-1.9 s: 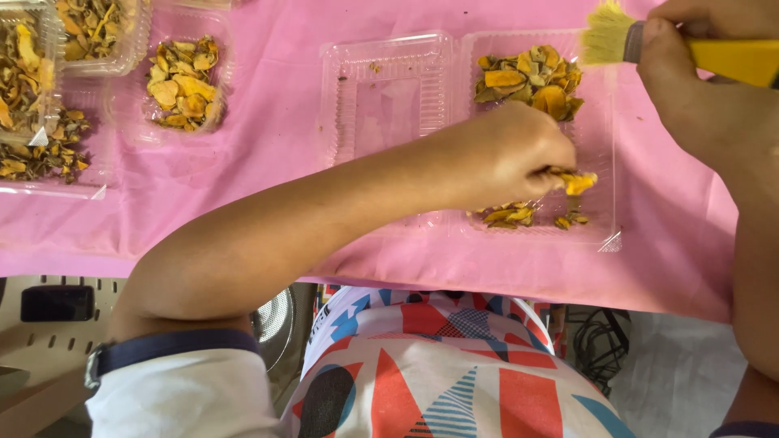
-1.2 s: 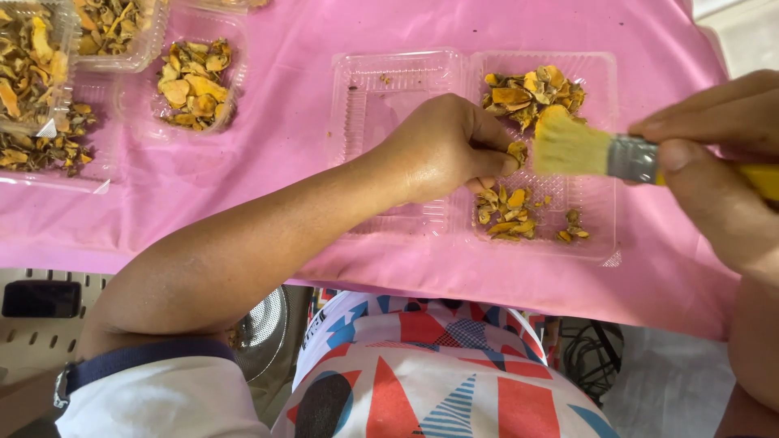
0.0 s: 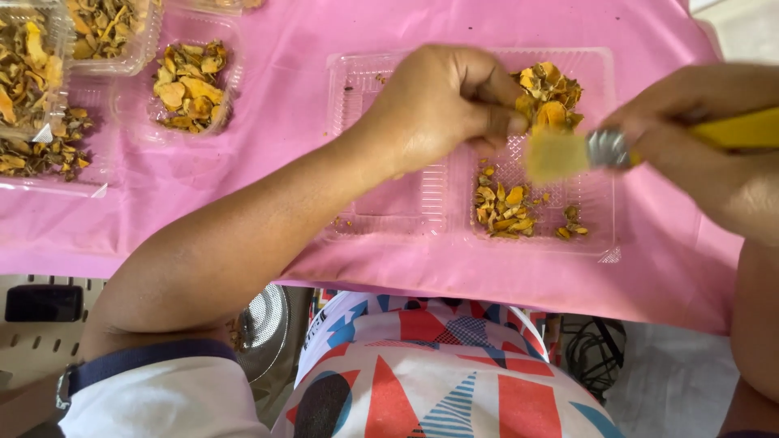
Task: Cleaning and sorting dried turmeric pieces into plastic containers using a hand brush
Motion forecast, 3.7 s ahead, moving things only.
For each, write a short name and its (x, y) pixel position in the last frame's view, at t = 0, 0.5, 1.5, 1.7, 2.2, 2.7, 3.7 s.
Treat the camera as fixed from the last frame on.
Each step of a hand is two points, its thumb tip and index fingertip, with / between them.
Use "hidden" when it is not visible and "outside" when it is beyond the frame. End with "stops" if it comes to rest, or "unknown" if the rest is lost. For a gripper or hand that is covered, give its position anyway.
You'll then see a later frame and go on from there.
yellow-handled paintbrush: (676, 139) (695, 98) (599, 170) (598, 171) (606, 167) (720, 105) (680, 157)
dried turmeric piece: hidden hidden hidden hidden hidden (534, 191) (518, 135)
left hand: (528, 125)/(521, 109) (478, 75)/(489, 69) (487, 208)/(502, 211) (501, 221)/(504, 240) (496, 226)/(496, 242) (526, 200)/(535, 199) (526, 154)/(527, 138)
right hand: (629, 116)/(614, 124) (643, 67)/(632, 80) (547, 155)/(539, 144) (548, 155)/(541, 144) (556, 147)/(548, 140) (731, 113)/(696, 66) (641, 145)/(622, 129)

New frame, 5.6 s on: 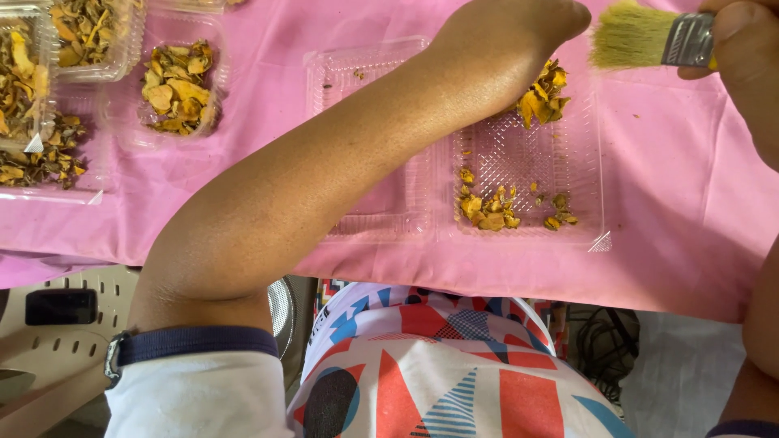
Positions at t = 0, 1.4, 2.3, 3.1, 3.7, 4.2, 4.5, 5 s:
yellow-handled paintbrush: (742, 45) (602, 141) (606, 139) (605, 141) (604, 140) (600, 140) (599, 139) (662, 128)
open clear plastic clamshell container: (452, 139) (452, 139) (452, 139) (444, 126) (441, 112) stops
left hand: (557, 51)/(541, 39) (492, 204)/(488, 223) (508, 200)/(509, 215) (507, 208)/(509, 219) (448, 196)/(463, 214) (428, 196)/(456, 187) (417, 185)/(449, 183) (461, 166)/(450, 176)
right hand: (720, 11)/(685, 12) (551, 127)/(547, 128) (554, 124)/(546, 125) (553, 124)/(545, 125) (554, 127)/(546, 125) (549, 124)/(546, 127) (553, 124)/(544, 123) (592, 107)/(577, 106)

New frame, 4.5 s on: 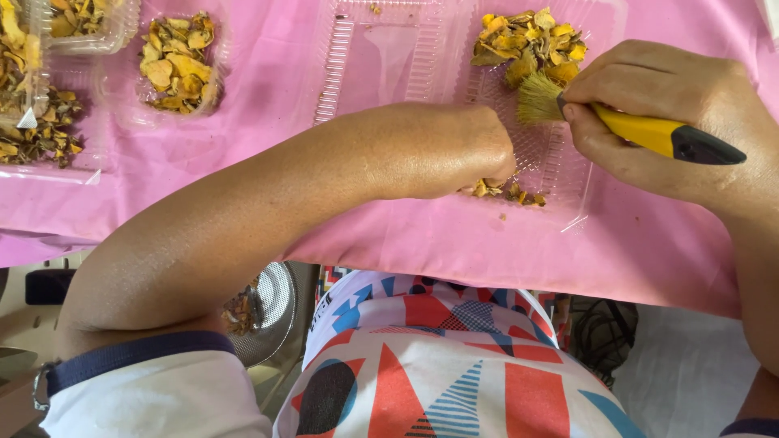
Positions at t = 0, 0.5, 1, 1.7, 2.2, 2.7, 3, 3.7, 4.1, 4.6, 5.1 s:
yellow-handled paintbrush: (626, 125) (699, 113) (699, 109) (671, 177) (716, 109) (754, 62) (745, 67) (672, 131) (633, 135) (626, 139) (623, 140)
dried turmeric piece: hidden hidden (514, 116) (527, 85) (538, 83) hidden hidden hidden hidden hidden hidden
left hand: (428, 171)/(462, 169) (474, 151)/(462, 161) (511, 120)/(509, 120) (524, 72)/(523, 80) (536, 74)/(532, 79) (519, 4)/(498, 19) (530, 20)/(504, 21) (496, 86)/(483, 94) (484, 182)/(491, 193) (485, 194)/(489, 196) (421, 153)/(435, 179)
right hand: (575, 108)/(566, 107) (622, 90)/(606, 88) (641, 74)/(618, 88) (613, 126)/(601, 131) (663, 67)/(638, 78) (699, 32)/(673, 40) (689, 35)/(663, 50) (601, 100)/(593, 111) (580, 108)/(574, 119) (571, 112)/(570, 122) (572, 114)/(572, 128)

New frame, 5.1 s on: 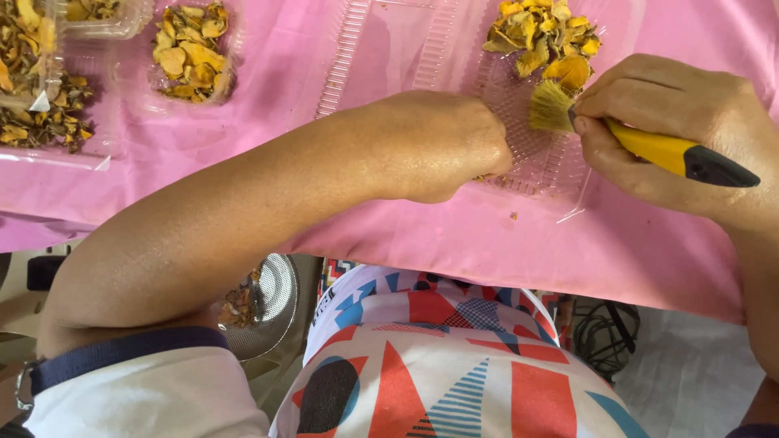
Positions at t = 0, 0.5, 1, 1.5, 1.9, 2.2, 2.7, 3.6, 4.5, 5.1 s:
yellow-handled paintbrush: (638, 142) (636, 145) (635, 141) (648, 127) (681, 125) (663, 130) (712, 104) (696, 155) (765, 34) (766, 37)
open clear plastic clamshell container: (465, 80) (469, 83) (466, 77) (462, 99) (458, 114) stops
pinch of small turmeric bits: hidden hidden hidden hidden hidden hidden (512, 161) (512, 103) (547, 9) hidden
left hand: (432, 150)/(445, 176) (423, 153)/(459, 161) (445, 163)/(454, 169) (472, 175)/(477, 178) (471, 173)/(472, 180) (482, 173)/(481, 184) (490, 165)/(515, 163) (509, 114)/(522, 81) (526, 34)/(539, 26) (557, 42)/(550, 28)
right hand: (587, 114)/(586, 129) (583, 115)/(580, 125) (582, 122)/(576, 118) (599, 114)/(603, 119) (607, 102)/(607, 105) (597, 111)/(596, 116) (669, 81)/(653, 73) (646, 127)/(604, 134) outside (757, 9)/(713, 4)

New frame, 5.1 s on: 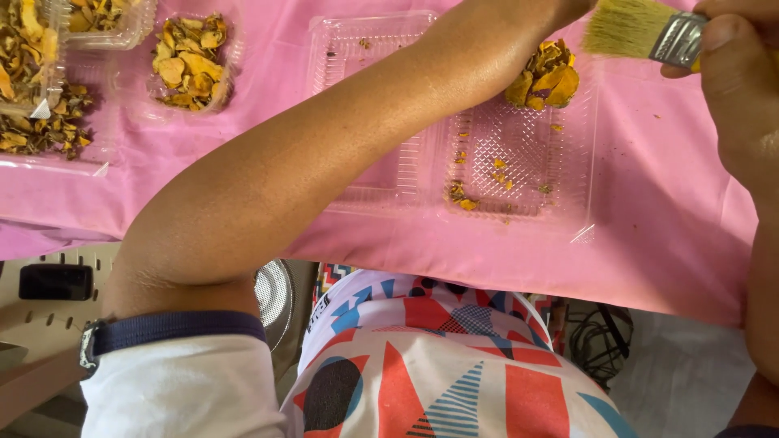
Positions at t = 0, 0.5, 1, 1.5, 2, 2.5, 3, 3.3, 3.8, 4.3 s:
yellow-handled paintbrush: (734, 51) (641, 129) (630, 153) (612, 156) (611, 157) (612, 155) (612, 151) (610, 149) (605, 145) (612, 147)
open clear plastic clamshell container: (446, 120) (446, 120) (446, 120) (446, 120) (446, 120) (446, 120) (454, 108) (457, 98) (456, 85) (454, 93)
left hand: (541, 55)/(534, 42) (478, 157)/(480, 164) (495, 200)/(499, 212) (479, 191)/(473, 201) (451, 173)/(454, 191) (464, 183)/(470, 198) (457, 187)/(465, 190) (441, 169)/(453, 176) (453, 175)/(460, 185) (451, 161)/(450, 176)
right hand: (724, 25)/(686, 20) (576, 107)/(575, 102) (562, 125)/(557, 129) (561, 140)/(551, 129) (562, 143)/(552, 132) (562, 134)/(556, 130) (561, 129)/(559, 132) (563, 124)/(557, 124) stops

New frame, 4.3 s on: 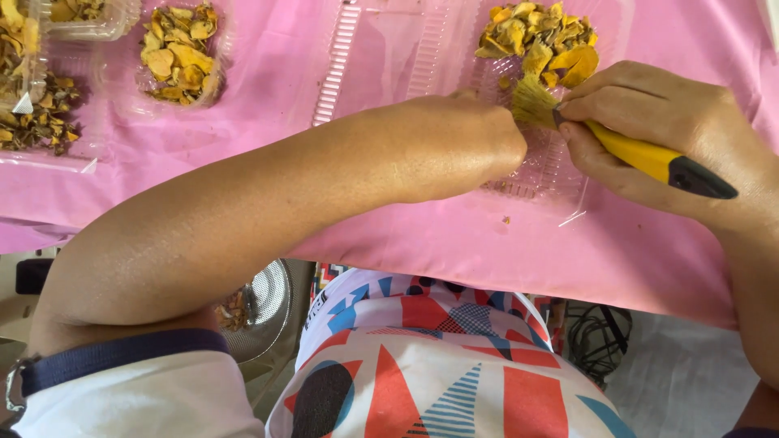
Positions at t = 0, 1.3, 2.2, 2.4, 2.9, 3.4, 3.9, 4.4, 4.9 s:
yellow-handled paintbrush: (621, 146) (663, 154) (604, 114) (570, 171) (605, 129) (668, 135) (448, 152) (466, 167) (607, 170)
open clear plastic clamshell container: (456, 88) (452, 90) (436, 118) (428, 126) (427, 131) (428, 129) (419, 134) (456, 155) (496, 134)
right hand: (572, 126)/(561, 118) (599, 119)/(591, 120) (530, 98)/(526, 99) (498, 173)/(491, 176) (537, 117)/(533, 106) (597, 115)/(594, 92) (413, 167)/(434, 136) (505, 172)/(456, 177) (569, 151)/(557, 137)

